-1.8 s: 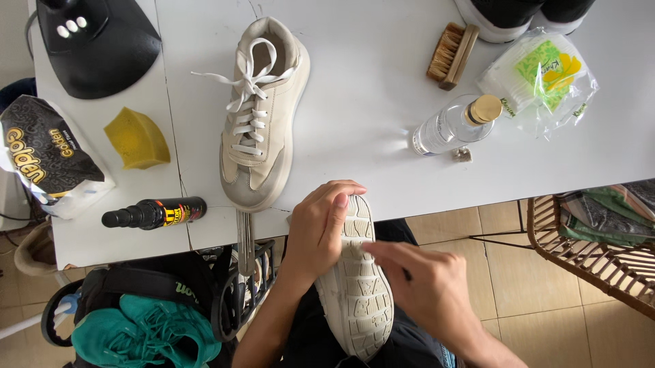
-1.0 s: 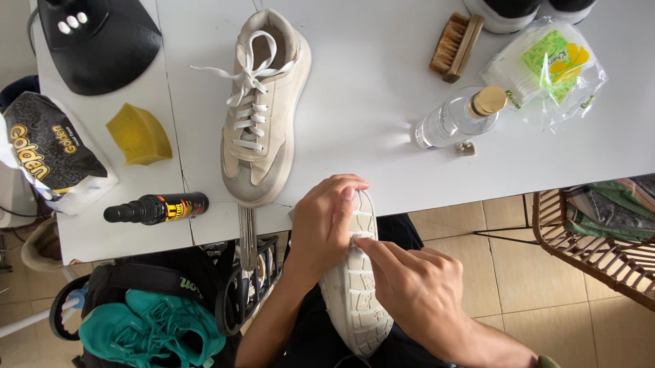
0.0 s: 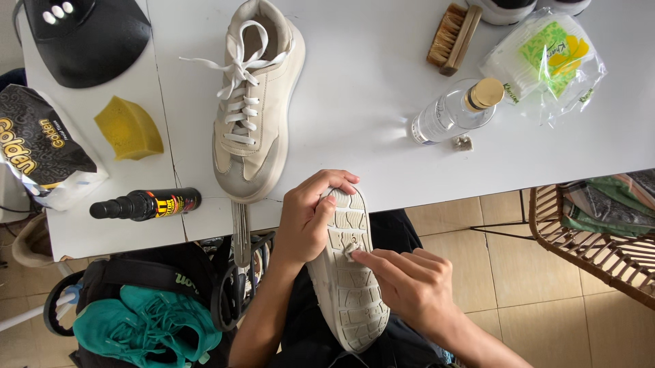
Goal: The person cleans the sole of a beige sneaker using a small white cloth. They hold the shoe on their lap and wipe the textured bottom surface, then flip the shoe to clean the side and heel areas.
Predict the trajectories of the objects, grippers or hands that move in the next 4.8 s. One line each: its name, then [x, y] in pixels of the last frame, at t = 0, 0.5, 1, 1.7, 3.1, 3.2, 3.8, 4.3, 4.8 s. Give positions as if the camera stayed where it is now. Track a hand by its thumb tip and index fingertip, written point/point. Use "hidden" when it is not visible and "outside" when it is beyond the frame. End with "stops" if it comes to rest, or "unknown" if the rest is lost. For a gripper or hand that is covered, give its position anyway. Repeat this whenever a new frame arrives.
beige sneaker: [349, 270] [351, 273] [353, 270] [353, 272] [352, 277] [351, 276] [353, 249] [355, 237] [360, 236]
small white cloth wad: [352, 250] [372, 237] [362, 245] [365, 235] [365, 229] [367, 226] [361, 224] [364, 223] [371, 216]
left hand: [328, 202]/[351, 198] [326, 202]/[351, 197] [330, 198]/[351, 195] [328, 200]/[348, 197] [333, 201]/[347, 199] [330, 202]/[343, 199] [328, 158]/[342, 160] [338, 146]/[353, 153] [337, 149]/[354, 153]
right hand: [374, 254]/[356, 255] [389, 244]/[377, 239] [382, 251]/[365, 248] [380, 240]/[369, 235] [377, 235]/[366, 235] [380, 225]/[371, 227] [378, 231]/[366, 226] [384, 232]/[363, 226] [385, 221]/[379, 221]

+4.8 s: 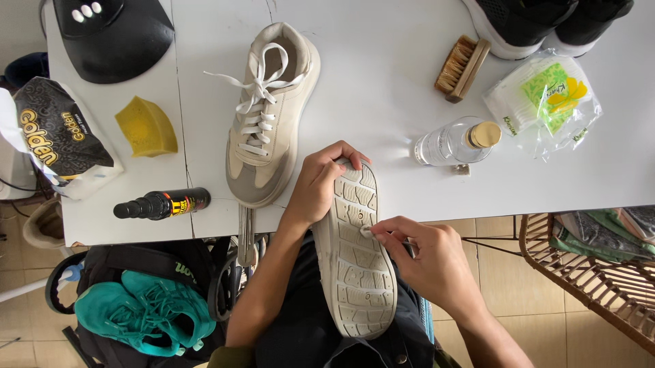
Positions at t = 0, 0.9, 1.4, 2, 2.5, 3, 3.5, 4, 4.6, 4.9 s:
beige sneaker: [355, 249] [355, 251] [361, 248] [359, 250] [352, 260] [346, 259] [337, 210] [345, 201] [305, 238] [323, 224]
small white cloth wad: [367, 231] [340, 237] [379, 237] [394, 224] [372, 245] [406, 237] [392, 216] [398, 208] [378, 158] [376, 139]
left hand: [341, 167]/[356, 172] [340, 164]/[354, 171] [346, 164]/[361, 171] [345, 167]/[359, 171] [327, 183]/[337, 183] [305, 188]/[315, 188] [272, 171]/[286, 165] [324, 166]/[315, 126] [271, 296]/[248, 290] [328, 294]/[326, 277]
right hand: [380, 237]/[374, 236] [376, 236]/[339, 238] [393, 244]/[382, 240] [404, 228]/[397, 226] [386, 247]/[375, 231] [410, 239]/[406, 234] [398, 216]/[395, 210] [408, 208]/[404, 204] [382, 167]/[382, 166] [379, 150]/[381, 151]

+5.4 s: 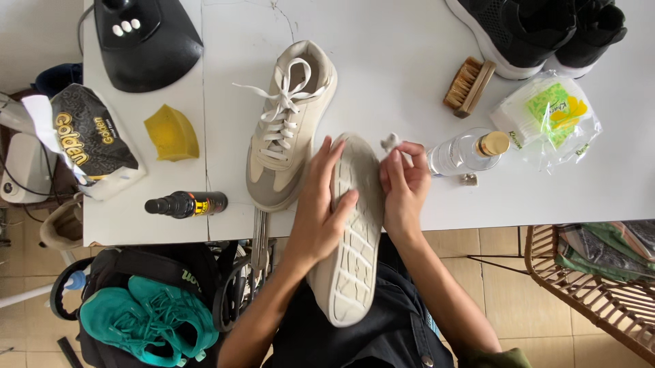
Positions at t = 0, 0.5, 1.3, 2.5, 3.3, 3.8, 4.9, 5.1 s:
beige sneaker: [351, 231] [349, 241] [353, 240] stops
small white cloth wad: [391, 143] [367, 239] [378, 250] [381, 235] [363, 239] [384, 242] [362, 218] [363, 218]
left hand: [355, 189]/[342, 142] [331, 209]/[333, 183] [334, 208]/[335, 184] [346, 212]/[343, 191] [344, 213]/[342, 193] [344, 214]/[339, 189] [363, 222]/[349, 217] [376, 238]/[362, 222]
right hand: [395, 151]/[395, 146] [381, 247]/[374, 241] [387, 253]/[376, 249] [386, 240]/[381, 240] [376, 247]/[369, 247] [376, 247]/[370, 246] [372, 226]/[372, 217] [374, 226]/[368, 228]

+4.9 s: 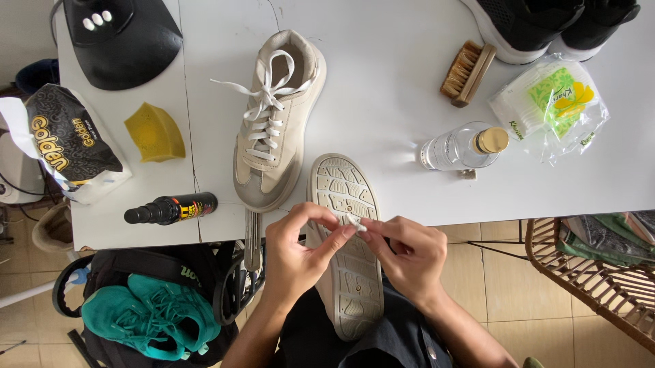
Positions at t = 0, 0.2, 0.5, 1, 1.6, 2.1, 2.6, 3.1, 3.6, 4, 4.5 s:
small white cloth wad: [352, 222] [353, 224] [350, 219] [349, 221] [346, 214] [332, 214] [347, 216] [347, 228] [369, 216] [365, 226] [364, 228]
left hand: [353, 228]/[338, 222] [367, 244]/[351, 228] [355, 235]/[349, 218] [357, 233]/[353, 226] [367, 267]/[338, 182] [354, 253]/[333, 188] [361, 247]/[333, 189] [351, 249]/[332, 188] [363, 246]/[333, 187] [362, 246]/[335, 190] [367, 248]/[338, 196]
right hand: [364, 229]/[363, 220] [365, 230]/[358, 233] [368, 225]/[355, 228] [359, 230]/[344, 228] [353, 216]/[344, 219] [363, 229]/[336, 214] [367, 216]/[351, 217] [371, 242]/[349, 225] [383, 218]/[373, 219] [393, 237]/[368, 230] [386, 235]/[366, 233]

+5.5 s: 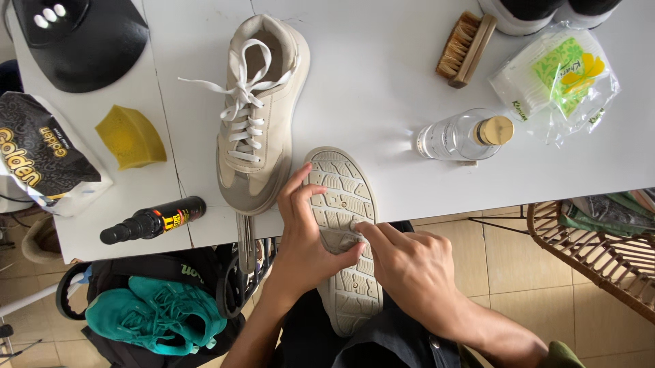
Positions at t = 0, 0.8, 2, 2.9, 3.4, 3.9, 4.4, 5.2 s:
beige sneaker: [346, 241] [345, 239] [349, 242] [348, 243] [346, 233] [346, 234] [346, 232] [339, 227]
small white cloth wad: [356, 227] [357, 223] [372, 226] [380, 211] [367, 207] [368, 199] [377, 197] [341, 197]
left hand: [363, 244]/[327, 194] [359, 247]/[325, 194] [378, 250]/[366, 210] [362, 235]/[316, 175] [361, 232]/[319, 173] [360, 233]/[320, 174] [359, 230]/[321, 173] [340, 217]/[317, 169]
right hand: [384, 237]/[360, 229] [380, 240]/[364, 228] [393, 233]/[377, 230] [395, 217]/[383, 213] [398, 223]/[369, 210] [385, 203]/[373, 204] [391, 202]/[380, 201] [375, 207]/[348, 200]

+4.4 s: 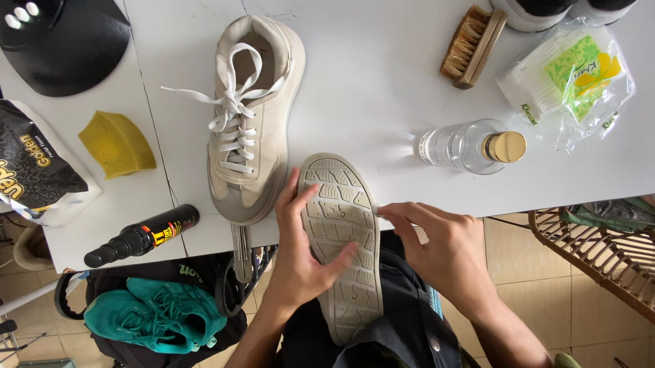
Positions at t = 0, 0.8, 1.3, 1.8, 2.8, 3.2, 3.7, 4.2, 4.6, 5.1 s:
beige sneaker: [344, 248] [337, 243] [333, 243] [335, 244] [337, 259] [335, 284] [338, 277] stops
small white cloth wad: [377, 211] [339, 209] [318, 203] [323, 216] [366, 203] [339, 236] [328, 253] [332, 240] [331, 248] [357, 230]
left hand: [357, 246]/[317, 186] [337, 231]/[313, 181] [337, 233]/[313, 180] [337, 232]/[311, 180] [303, 184]/[327, 155] [311, 217]/[337, 193] [314, 210]/[335, 194] [316, 209]/[337, 193] [313, 210]/[335, 187] [314, 208]/[335, 185]
right hand: [391, 215]/[380, 215] [374, 219]/[346, 213] [343, 209]/[324, 205] [348, 222]/[327, 220] [372, 206]/[368, 200] [353, 242]/[343, 240] [350, 258]/[332, 255] [349, 247]/[335, 244] [344, 248]/[324, 245] [369, 233]/[356, 229]

